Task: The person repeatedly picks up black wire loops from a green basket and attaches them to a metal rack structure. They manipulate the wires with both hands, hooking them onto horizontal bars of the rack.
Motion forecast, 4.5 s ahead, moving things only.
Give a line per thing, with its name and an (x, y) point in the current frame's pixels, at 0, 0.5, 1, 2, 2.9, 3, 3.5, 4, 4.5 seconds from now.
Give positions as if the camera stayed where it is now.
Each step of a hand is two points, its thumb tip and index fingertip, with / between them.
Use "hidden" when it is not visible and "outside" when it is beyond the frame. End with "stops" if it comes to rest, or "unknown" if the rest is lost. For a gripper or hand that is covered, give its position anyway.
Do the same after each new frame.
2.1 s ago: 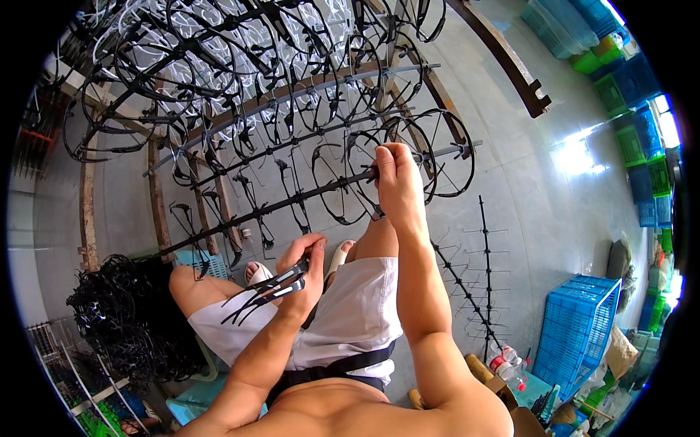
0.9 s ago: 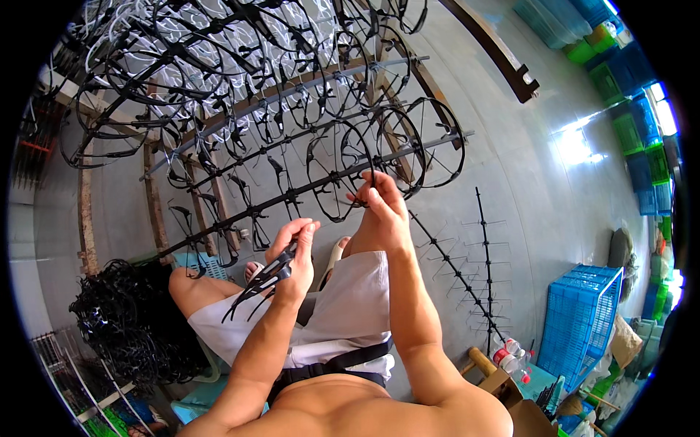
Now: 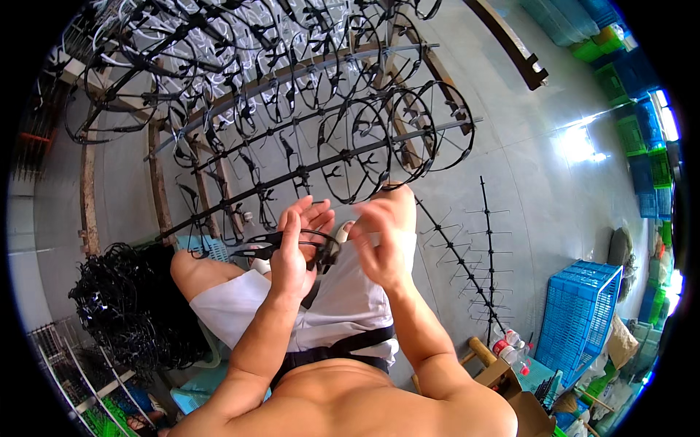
black plastic loop frame: (301, 244) (396, 185) (308, 161) (309, 166) (298, 166) stops
black plastic loop frame: (260, 250) (230, 304) (248, 294) (231, 275) (275, 177) (275, 178) (266, 178) (265, 182) hidden
left hand: (290, 212)/(312, 202) (268, 241)/(266, 224) (278, 225)/(272, 216) (277, 213)/(272, 206) (243, 241)/(236, 231) (244, 240)/(238, 232) (246, 239)/(242, 232) (246, 228)/(244, 222) (245, 237)/(240, 228)
right hand: (354, 230)/(357, 208) (418, 197)/(395, 198) (326, 140)/(312, 143) (322, 201)/(328, 181) (288, 183)/(283, 179) (286, 178)/(281, 176) (281, 165)/(274, 167) (277, 221)/(283, 188) (291, 210)/(295, 178)

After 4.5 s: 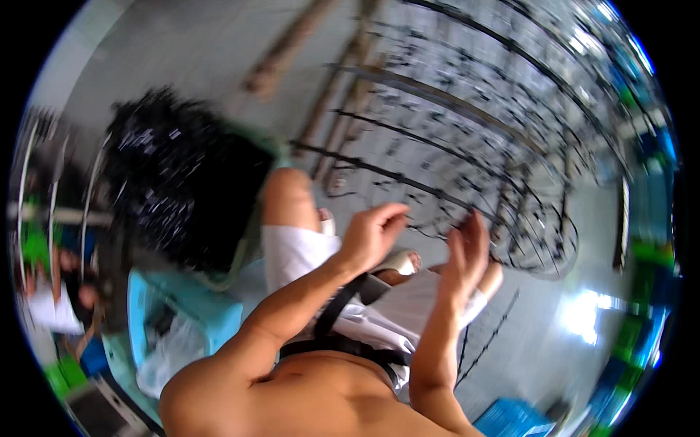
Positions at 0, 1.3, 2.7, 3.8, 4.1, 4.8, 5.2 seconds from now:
black plastic loop frame: hidden (209, 213) (413, 174) stops
black plastic loop frame: hidden (216, 230) (338, 250) (346, 257) (325, 294) (383, 159) (371, 161)
left hand: (396, 219)/(397, 208) (231, 251)/(223, 205) (346, 209)/(346, 201) (350, 209)/(343, 186) (336, 259)/(349, 209) (353, 205)/(357, 192) (353, 203)/(356, 193)
right hand: (456, 232)/(477, 214) (234, 234)/(233, 212) (429, 162)/(423, 158) (389, 244)/(410, 226) (358, 258)/(347, 237) (399, 169)/(405, 159) (395, 155)/(397, 152)

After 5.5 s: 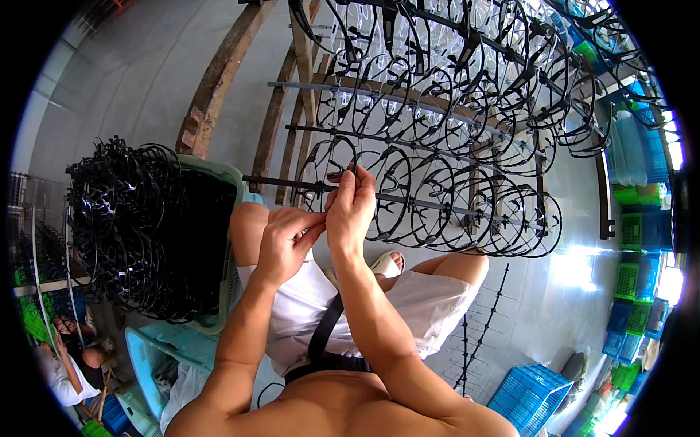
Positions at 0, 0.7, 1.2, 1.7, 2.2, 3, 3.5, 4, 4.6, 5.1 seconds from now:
black rod with wire hooks: (396, 142) (396, 142) (396, 142) (396, 142) (396, 142) (396, 142) (396, 142) (396, 142) (412, 146) (426, 187)
left hand: (323, 228)/(324, 218) (323, 228)/(326, 218) (324, 225)/(321, 214) (321, 218)/(321, 207) (252, 194)/(252, 170) unknown
right hand: (349, 173)/(348, 167) (352, 169)/(350, 162) (348, 202)/(348, 187) (335, 228)/(343, 204) (522, 271)/(521, 263) unknown

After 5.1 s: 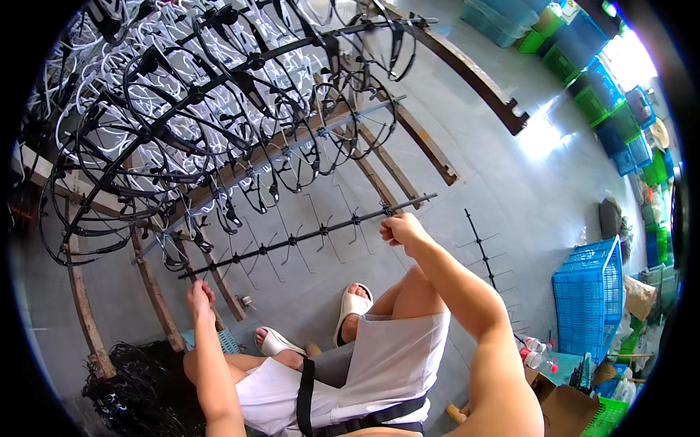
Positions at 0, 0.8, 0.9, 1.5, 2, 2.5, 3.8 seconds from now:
black rod with wire hooks: (310, 235) (288, 253) stops
bunch of black plastic loop frames: hidden hidden hidden (139, 385) (142, 386) (178, 400) outside
left hand: (198, 280)/(204, 284) (237, 354)/(248, 360) (215, 357)/(228, 362) (157, 392)/(135, 386) (171, 393)/(155, 391) (214, 421)/(195, 423) outside
right hand: (384, 219)/(382, 228) (461, 193)/(456, 201) (454, 192)/(448, 199) (358, 322)/(346, 302) (207, 402)/(207, 394) (179, 381)/(179, 385) (216, 436)/outside

